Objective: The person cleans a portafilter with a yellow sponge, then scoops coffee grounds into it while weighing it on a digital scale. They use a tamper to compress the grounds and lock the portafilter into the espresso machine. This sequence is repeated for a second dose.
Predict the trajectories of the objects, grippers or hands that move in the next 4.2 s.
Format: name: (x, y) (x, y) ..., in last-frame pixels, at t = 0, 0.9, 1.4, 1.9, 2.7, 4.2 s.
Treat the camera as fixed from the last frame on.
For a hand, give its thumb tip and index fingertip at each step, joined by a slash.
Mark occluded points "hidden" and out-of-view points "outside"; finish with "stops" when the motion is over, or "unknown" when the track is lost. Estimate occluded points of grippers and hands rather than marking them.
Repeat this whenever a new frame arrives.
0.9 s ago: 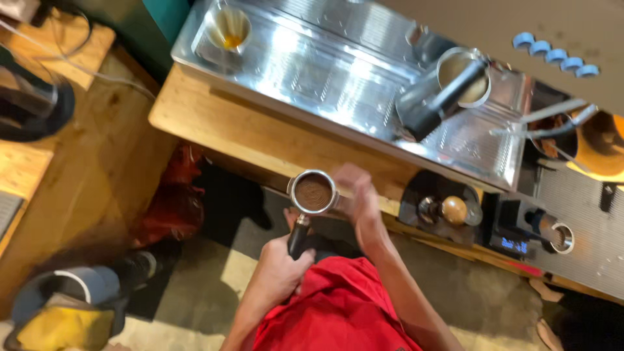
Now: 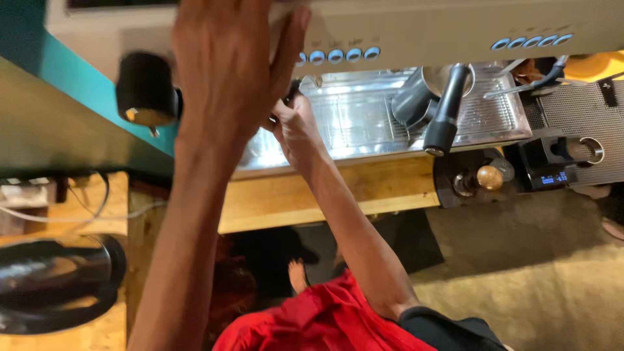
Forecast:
black-handled portafilter with fresh coffee grounds: (291, 93) (297, 128) stops
black-handled portafilter with dark used coffee puck: (449, 105) (449, 105) (449, 105) (449, 105) (449, 102) (291, 347)
metal pitcher: (425, 94) (425, 94) (395, 100) (327, 101) (317, 97) (317, 97)
right hand: (262, 92)/(265, 95) (400, 137)/(409, 142) (388, 121)/(388, 124) (323, 122)/(327, 137) (450, 130)/(419, 133) (318, 323)/(325, 336)

